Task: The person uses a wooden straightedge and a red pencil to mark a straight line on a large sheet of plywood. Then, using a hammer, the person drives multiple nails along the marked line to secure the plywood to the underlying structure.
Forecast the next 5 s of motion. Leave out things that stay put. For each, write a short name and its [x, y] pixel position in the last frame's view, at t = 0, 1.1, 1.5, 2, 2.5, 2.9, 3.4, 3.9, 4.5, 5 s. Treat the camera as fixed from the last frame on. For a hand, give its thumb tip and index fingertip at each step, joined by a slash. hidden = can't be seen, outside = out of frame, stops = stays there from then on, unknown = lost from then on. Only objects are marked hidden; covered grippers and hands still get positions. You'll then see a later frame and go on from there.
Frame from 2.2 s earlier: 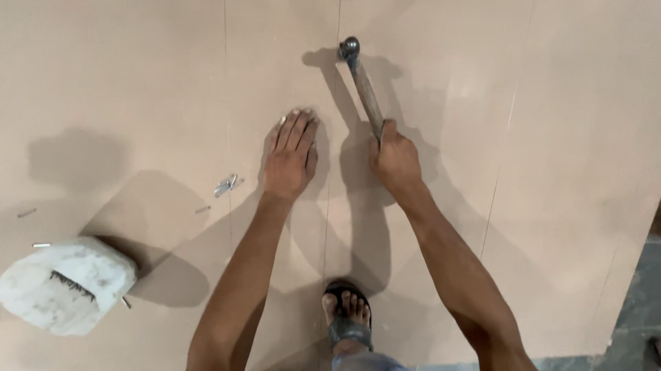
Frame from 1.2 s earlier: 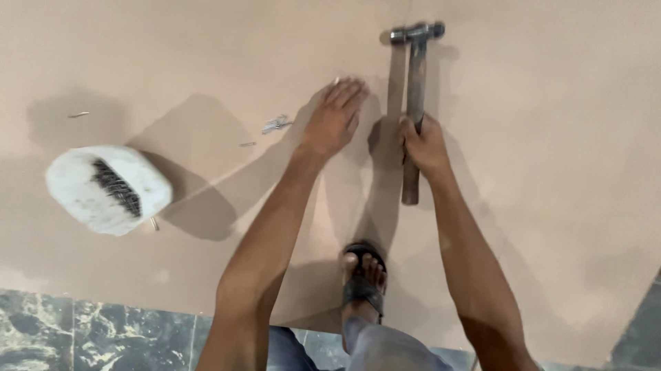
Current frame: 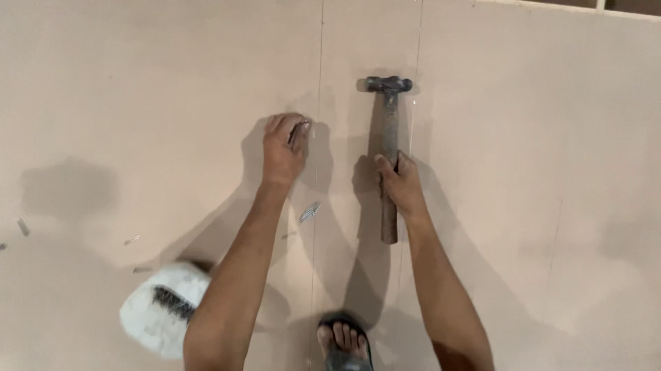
ball-peen hammer with wooden handle: [389, 149] [388, 127] [389, 122] [390, 121] [400, 127] [423, 138] [399, 140] [393, 150] stops
small steel nail: [308, 122] [327, 80] hidden hidden hidden hidden [342, 107] [336, 102] [338, 106] [337, 109]
left hand: [307, 114]/[305, 110] [324, 86]/[323, 85] [325, 88]/[322, 85] [309, 134]/[309, 131] [325, 189]/[327, 186] [359, 168]/[356, 160] [336, 110]/[337, 105] [335, 107]/[335, 100] [337, 110]/[336, 105] [335, 114]/[335, 108]
right hand: [380, 151]/[379, 158] [376, 137]/[378, 143] [377, 130]/[380, 140] [379, 132]/[380, 141] [388, 134]/[388, 140] [410, 145]/[410, 151] [388, 147]/[391, 157] [381, 160]/[385, 168] stops

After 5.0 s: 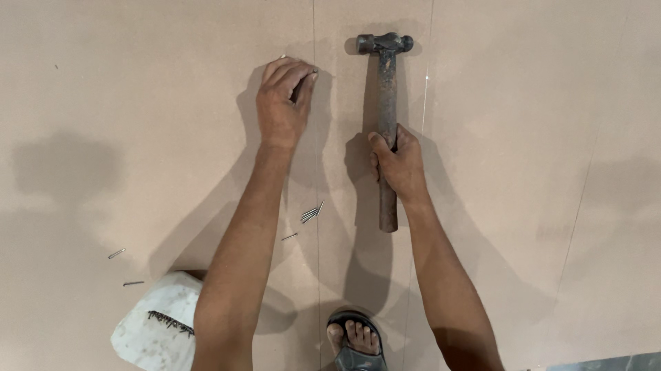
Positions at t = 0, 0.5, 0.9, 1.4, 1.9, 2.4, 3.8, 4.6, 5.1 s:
ball-peen hammer with wooden handle: [387, 122] [389, 123] [387, 123] [358, 119] [368, 116] [373, 127] [349, 108] [364, 109] [348, 113]
small steel nail: [315, 72] [315, 72] [316, 69] [308, 67] [306, 67] [307, 68] [292, 67] stops
left hand: [314, 77]/[313, 70] [315, 77]/[314, 70] [314, 78]/[310, 69] [309, 80]/[308, 69] [310, 79]/[310, 69] [309, 82]/[310, 74] [281, 152]/[286, 131] stops
right hand: [372, 133]/[379, 143] [373, 133]/[379, 144] [382, 144]/[383, 143] [363, 158]/[376, 141] [367, 155]/[379, 143] [367, 162]/[380, 145] [353, 147]/[365, 139] [358, 145]/[372, 135] [354, 149]/[367, 138]

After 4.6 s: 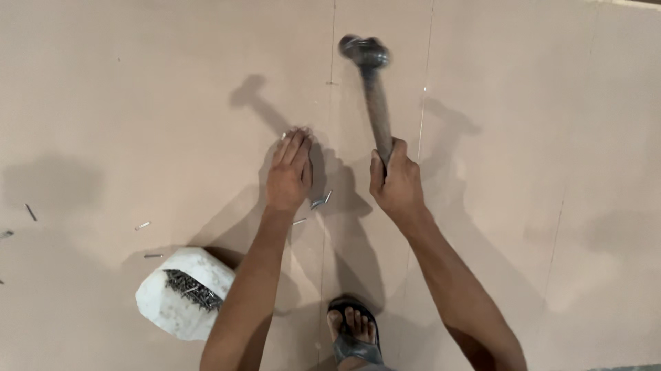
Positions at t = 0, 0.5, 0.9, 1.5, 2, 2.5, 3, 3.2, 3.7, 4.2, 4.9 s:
ball-peen hammer with wooden handle: [380, 122] [365, 126] [371, 119] [370, 110] [363, 120] [379, 176] [381, 187] [382, 185] [384, 173] [384, 168] [390, 167]
small steel nail: hidden hidden hidden hidden hidden hidden [324, 183] [325, 172] [334, 137] [337, 131] [336, 130]
left hand: [304, 156]/[310, 138] [305, 157]/[312, 136] [303, 157]/[310, 135] [300, 156]/[306, 134] [299, 160]/[306, 137] [329, 188]/[328, 182] [327, 187]/[326, 179] [325, 174]/[324, 163] [332, 138]/[331, 131] stops
right hand: [374, 151]/[386, 144] [369, 156]/[380, 147] [369, 148]/[379, 139] [369, 143]/[380, 136] [370, 149]/[379, 141] [372, 193]/[373, 198] [373, 200]/[376, 208] [373, 198]/[376, 207] [376, 184]/[380, 194] [376, 182]/[377, 191] [387, 191]/[395, 187]

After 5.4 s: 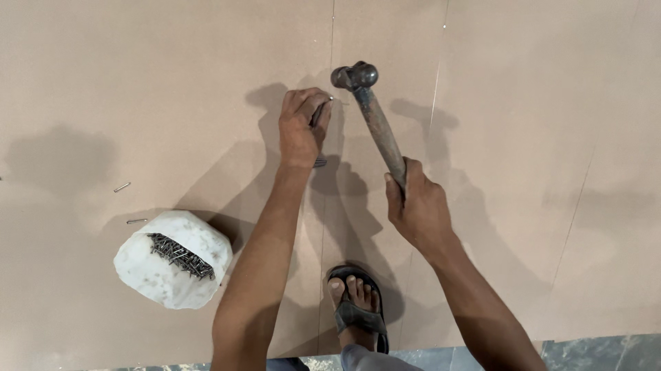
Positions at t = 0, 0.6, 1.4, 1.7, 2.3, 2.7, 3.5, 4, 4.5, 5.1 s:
ball-peen hammer with wooden handle: [387, 146] [384, 146] [396, 146] [371, 149] [385, 162] [367, 163] [378, 151] [376, 152] [371, 149] [413, 176]
small steel nail: [330, 99] [330, 102] [328, 103] [332, 123] [332, 123] [332, 123] [332, 123] [332, 123] [332, 123] hidden
small steel nail: hidden hidden hidden hidden hidden [306, 174] [299, 171] [300, 169] [300, 175] [326, 192]
left hand: [329, 106]/[328, 98] [328, 107]/[326, 100] [322, 110]/[326, 102] [315, 163]/[316, 156] [321, 178]/[319, 173] [305, 171]/[304, 167] [302, 176]/[302, 171] [301, 172]/[299, 167] [299, 175]/[298, 171] [326, 194]/[324, 191]
right hand: [389, 177]/[402, 165] [384, 181]/[397, 172] [390, 182]/[404, 171] [376, 179]/[390, 172] [378, 192]/[393, 184] [375, 194]/[386, 184] [374, 185]/[387, 170] [375, 182]/[387, 171] [374, 179]/[387, 169] [406, 196]/[415, 195]

